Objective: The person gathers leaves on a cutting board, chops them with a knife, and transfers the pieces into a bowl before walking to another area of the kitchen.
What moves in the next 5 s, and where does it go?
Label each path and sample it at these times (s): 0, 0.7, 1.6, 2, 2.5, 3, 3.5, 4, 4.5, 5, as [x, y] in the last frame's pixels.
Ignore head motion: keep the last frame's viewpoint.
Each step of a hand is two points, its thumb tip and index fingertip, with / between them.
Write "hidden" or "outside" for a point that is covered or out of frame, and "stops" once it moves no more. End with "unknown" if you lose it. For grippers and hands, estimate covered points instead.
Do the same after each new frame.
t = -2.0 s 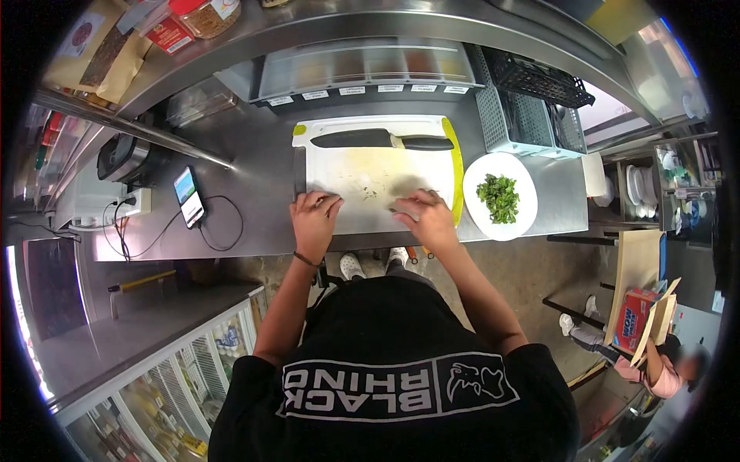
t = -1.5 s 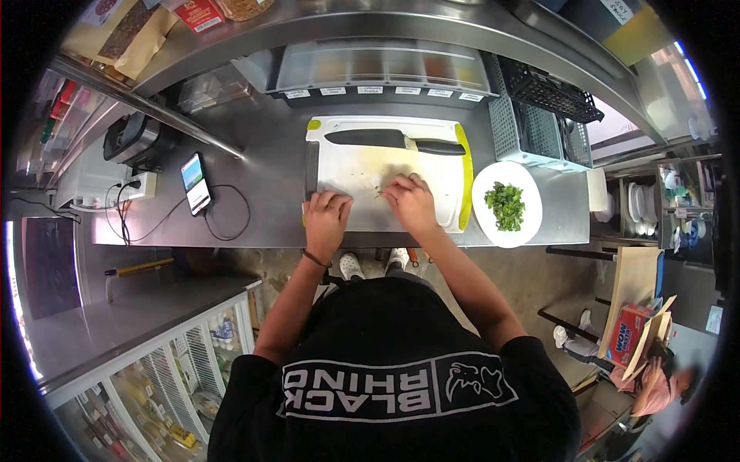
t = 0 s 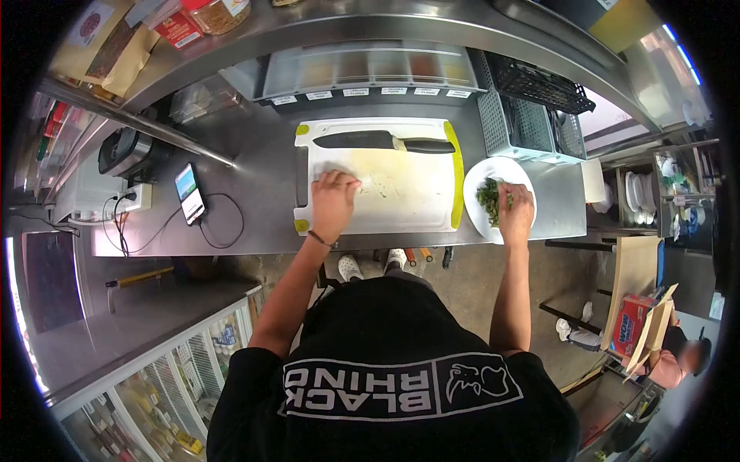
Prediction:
chopped green leaves: [490, 200] [499, 202] [499, 202] [506, 207] [498, 202] stops
left hand: [359, 185]/[355, 186] [343, 198]/[338, 199] [482, 202]/[478, 199] [506, 209]/[510, 199] [449, 207]/[450, 201] [334, 213]/[334, 209] [344, 201]/[343, 194] [367, 193]/[364, 190] [359, 194]/[357, 192] [368, 203]/[364, 199]
right hand: [499, 191]/[501, 188] [385, 195]/[381, 180] [520, 209]/[521, 203] [522, 213]/[523, 211] [461, 203]/[461, 199] [367, 204]/[362, 188] [421, 198]/[420, 196] [450, 205]/[449, 195] [387, 207]/[384, 190] [408, 220]/[407, 215]

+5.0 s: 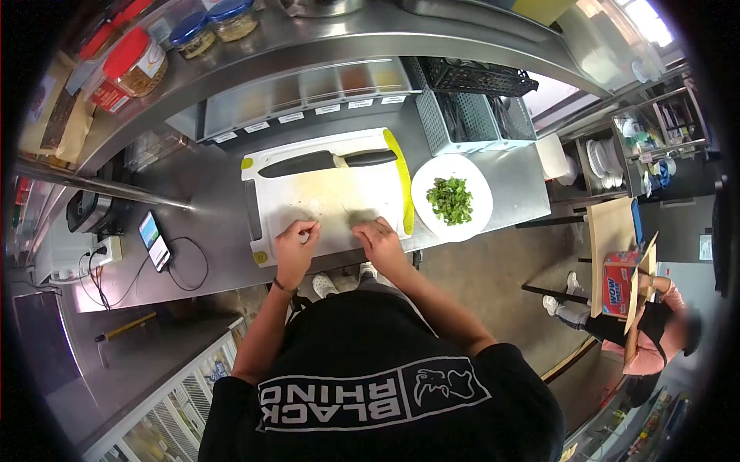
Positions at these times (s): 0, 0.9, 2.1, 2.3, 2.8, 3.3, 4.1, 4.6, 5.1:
left hand: [318, 226]/[313, 223] [321, 221]/[318, 217] [440, 213]/[443, 206] [383, 239]/[381, 233] [256, 245]/[253, 242] stops
right hand: [360, 235]/[357, 231] [389, 225]/[387, 209] [457, 203]/[458, 204] [381, 218]/[381, 210] [315, 227]/[306, 218] [414, 186]/[413, 181] [324, 227]/[318, 216] [305, 206]/[305, 204] [302, 203]/[303, 200]

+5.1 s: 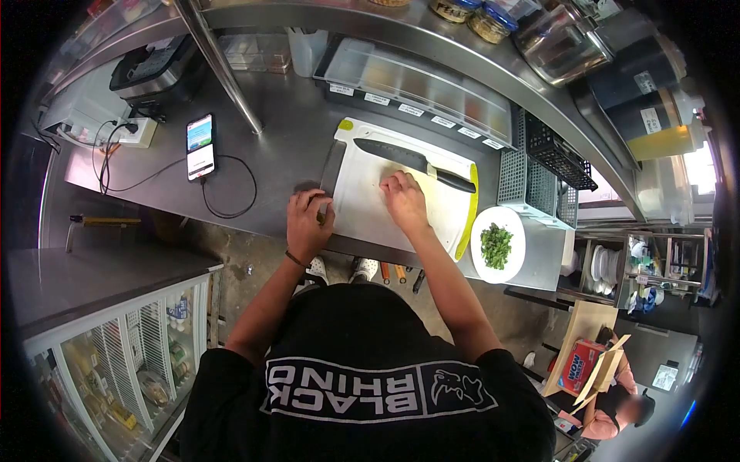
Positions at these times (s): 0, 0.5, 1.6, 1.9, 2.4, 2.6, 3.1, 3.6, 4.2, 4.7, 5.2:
right hand: [383, 189]/[385, 187] [410, 185]/[408, 183] [417, 214]/[424, 207] [364, 206]/[371, 184] [434, 203]/[434, 200] [505, 232]/[507, 235] [471, 247]/[471, 247] [456, 250]/[459, 243] [506, 248]/[506, 247] [420, 250]/[429, 232] [437, 255]/[441, 251]

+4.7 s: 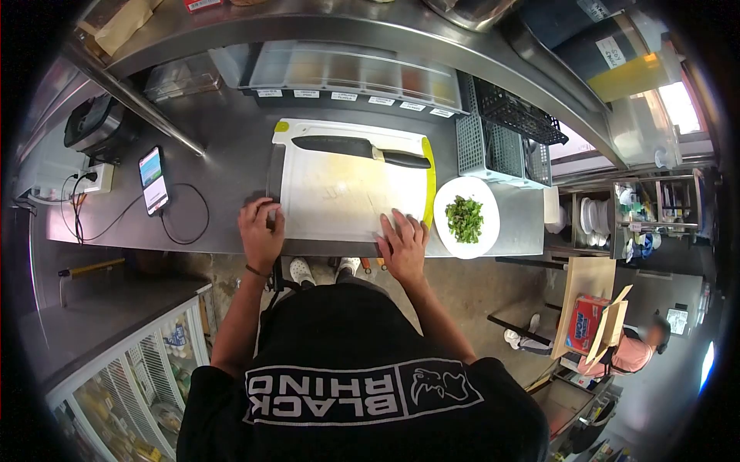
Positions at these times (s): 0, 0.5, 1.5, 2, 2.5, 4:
right hand: [379, 238]/[385, 218] [400, 240]/[403, 236] outside [225, 389]/[227, 393] [263, 387]/[263, 385] outside

